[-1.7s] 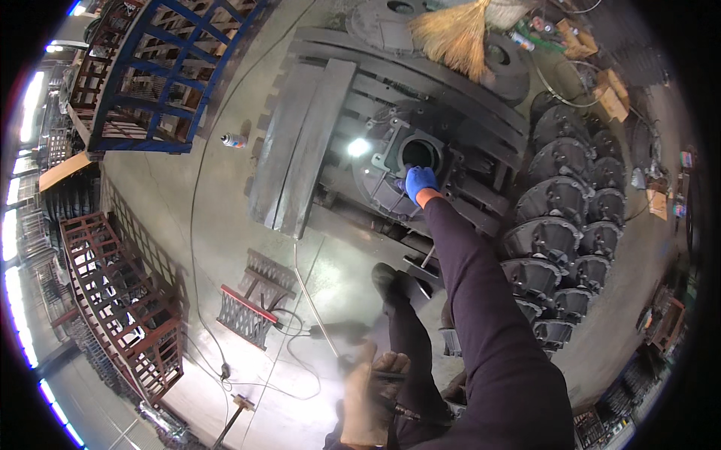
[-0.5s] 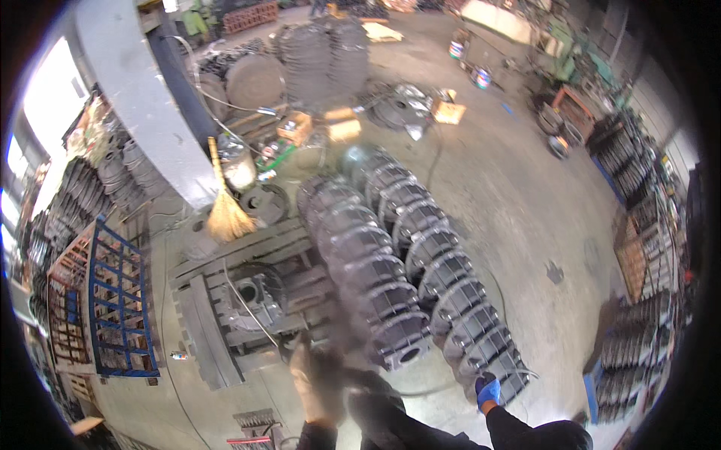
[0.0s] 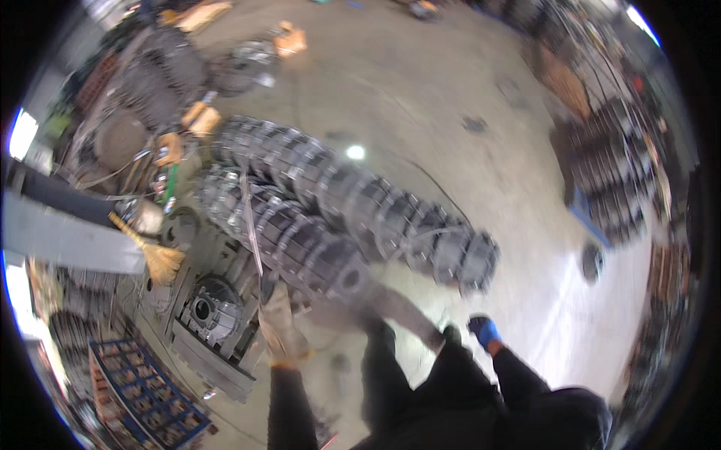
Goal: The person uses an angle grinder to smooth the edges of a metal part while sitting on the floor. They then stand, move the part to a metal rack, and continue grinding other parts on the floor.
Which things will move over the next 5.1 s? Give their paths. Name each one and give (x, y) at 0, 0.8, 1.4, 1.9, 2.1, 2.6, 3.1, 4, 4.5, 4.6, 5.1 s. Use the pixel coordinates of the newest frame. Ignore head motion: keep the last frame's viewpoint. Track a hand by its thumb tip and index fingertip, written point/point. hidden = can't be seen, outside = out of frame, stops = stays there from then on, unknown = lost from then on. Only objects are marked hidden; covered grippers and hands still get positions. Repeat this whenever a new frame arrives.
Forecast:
air blow gun with long metal nozzle: (267, 286) (456, 282) (475, 258) (487, 241) (491, 235) (460, 272) (470, 289) (477, 288) (417, 362) (420, 380) (376, 448)
gray cast metal bell housing: (473, 261) (473, 261) (473, 261) (473, 261) (473, 261) (473, 261) (473, 261) (473, 261) (471, 265) (472, 264) (489, 281)
left hand: (286, 286)/(287, 281) (452, 284)/(443, 284) (485, 286)/(476, 283) (499, 255)/(490, 253) (494, 244)/(484, 243) (461, 274)/(453, 271) (473, 291)/(463, 291) (482, 297)/(475, 297) (433, 356)/(422, 348) (425, 371)/(414, 367) outside/(349, 441)
right hand: (469, 325)/(468, 324) (492, 413)/(489, 410) (454, 433)/(449, 431) (474, 411)/(468, 410) (515, 392)/(510, 389) (528, 373)/(522, 373) (539, 364)/(535, 363) (520, 333)/(516, 331) (477, 267)/(473, 270) (478, 263)/(471, 265) (496, 249)/(488, 254)

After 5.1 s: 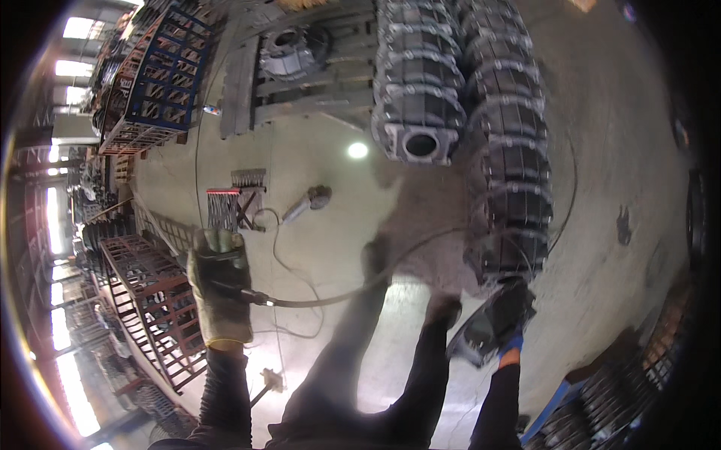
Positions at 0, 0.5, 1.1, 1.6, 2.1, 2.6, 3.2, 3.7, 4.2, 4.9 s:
air blow gun with long metal nozzle: (208, 279) (190, 175) (178, 102) (199, 104) (193, 132) (181, 128) (177, 128) (171, 147) (180, 148) (160, 148)
gray cast metal bell housing: (493, 323) (448, 237) (252, 47) (215, 33) (231, 31) (239, 25) (229, 24) (246, 34) (273, 48) (292, 49)
left hand: (191, 255)/(204, 237) (195, 158)/(208, 153) (180, 91)/(187, 90) (205, 91)/(208, 96) (197, 117)/(206, 124) (190, 115)/(200, 123) (187, 110)/(196, 111) (185, 135)/(186, 140) (189, 135)/(195, 143) (163, 136)/(177, 134)
right hand: (525, 314)/(514, 307) (503, 220)/(506, 208) (313, 60)/(324, 54) (287, 28)/(292, 34) (297, 45)/(310, 44) (296, 59)/(310, 56) (379, 137)/(385, 144) (304, 61)/(320, 54) (299, 55)/(313, 48) (327, 81)/(336, 78)

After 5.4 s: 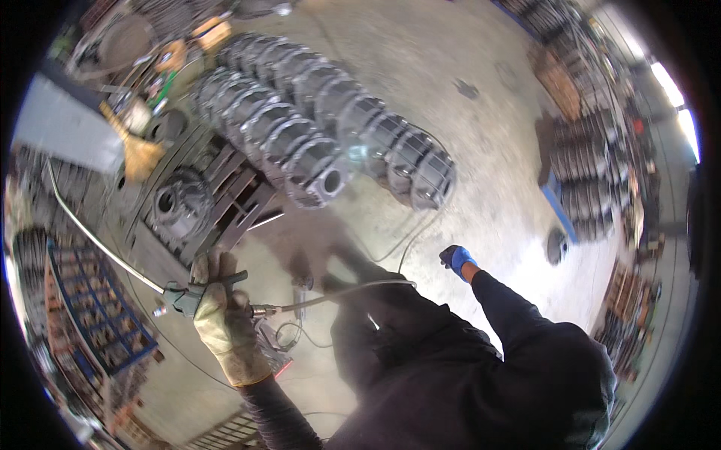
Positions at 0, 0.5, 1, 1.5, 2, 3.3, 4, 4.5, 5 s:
air blow gun with long metal nozzle: (182, 298) (510, 244) (577, 232) (524, 130) (427, 29) (440, 157) (447, 191) (388, 205) (401, 117)
left hand: (220, 279)/(210, 254) (508, 252)/(506, 230) (570, 229)/(578, 215) outside (425, 15)/(429, 18) (439, 150)/(434, 146) (457, 171)/(457, 167) (452, 158)/(466, 165) (402, 115)/(395, 112)
right hand: (436, 251)/(437, 255) (507, 241)/(501, 231) (594, 249)/(590, 239) (527, 249)/(520, 246) (496, 248)/(489, 247) (465, 287)/(456, 287) (445, 202)/(436, 195) (400, 207)/(394, 206) (424, 219)/(414, 213)

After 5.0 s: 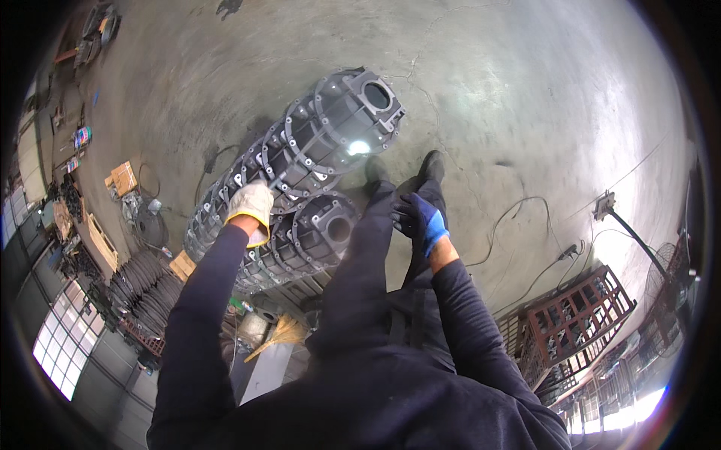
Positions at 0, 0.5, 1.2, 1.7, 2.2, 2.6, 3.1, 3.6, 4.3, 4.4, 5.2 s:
air blow gun with long metal nozzle: (270, 186) (343, 163) (354, 93) (320, 89) (317, 224) (372, 341) (396, 351) (379, 346) (393, 330) (392, 332) (359, 356)
gray cast metal bell housing: (359, 111) (359, 111) (359, 111) (359, 111) (359, 111) (366, 107) (375, 121) (323, 256) (328, 329) (329, 333) (332, 325)
left hand: (268, 189)/(263, 191) (332, 168)/(327, 171) (346, 95)/(339, 101) (312, 93)/(308, 101) (315, 238)/(307, 236) (375, 312)/(367, 313) (388, 338)/(382, 330) (367, 338)/(365, 334) (374, 328)/(377, 320) (373, 331)/(375, 322) (358, 352)/(350, 347)
right hand: (408, 195)/(397, 196) (457, 210)/(447, 201) (493, 108)/(480, 108) (498, 95)/(486, 99) (428, 98)/(424, 101) (370, 96)/(367, 92) (338, 91)/(346, 99) (296, 257)/(293, 246) (328, 331)/(318, 326) (335, 336)/(324, 330) (327, 318)/(325, 314)

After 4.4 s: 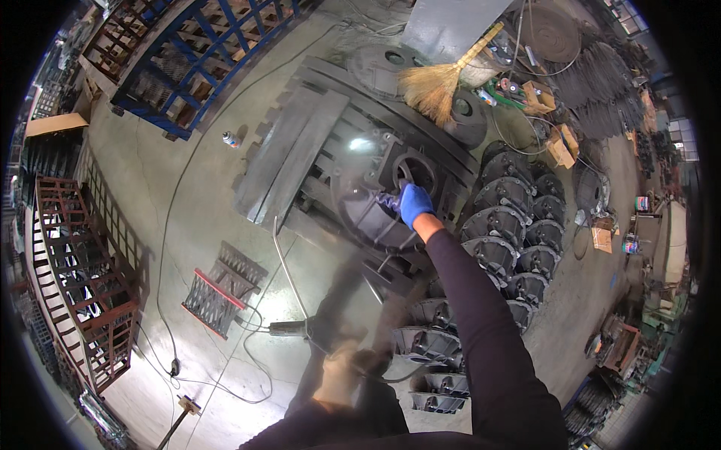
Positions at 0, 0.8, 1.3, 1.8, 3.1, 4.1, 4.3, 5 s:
air blow gun with long metal nozzle: (317, 331) (351, 292) (435, 402) (446, 402) hidden hidden (451, 400) outside
gray cast metal bell housing: (389, 191) (379, 179) stops
left hand: (356, 343)/(349, 329) (374, 342)/(382, 310) (421, 420)/(417, 414) (448, 405)/(450, 395) (461, 411)/(463, 404) (439, 400)/(440, 393) (451, 404)/(453, 395) (381, 443)/(373, 426)
right hand: (380, 199)/(399, 188) (425, 313)/(426, 304) (378, 440)/(382, 434) outside outside outside outside (429, 391)/(426, 383)

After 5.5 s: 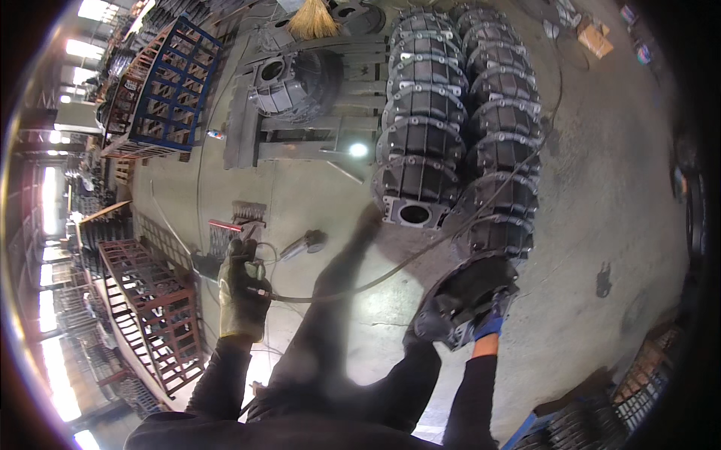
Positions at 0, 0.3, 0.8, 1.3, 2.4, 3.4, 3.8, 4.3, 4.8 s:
air blow gun with long metal nozzle: (210, 267) (230, 200) (238, 210) (243, 221) (422, 185) (473, 200) (488, 204) (498, 176) (478, 183)
gray cast metal bell housing: (467, 299) (435, 271) (305, 103) (273, 81) (293, 88) stops
left hand: (241, 257)/(247, 242) (251, 191)/(258, 186) (249, 197)/(260, 194) (255, 199)/(267, 202) (410, 181)/(404, 169) (529, 249)/(529, 241) (487, 198)/(486, 187) (487, 169)/(482, 157) (475, 180)/(473, 171)
right hand: (500, 291)/(498, 283) (469, 279)/(476, 274) (338, 84)/(330, 96) (274, 94)/(288, 83) (405, 342)/(412, 338) (336, 365)/(337, 360) (339, 362)/(340, 357) (347, 362)/(350, 356) (361, 367)/(363, 362)

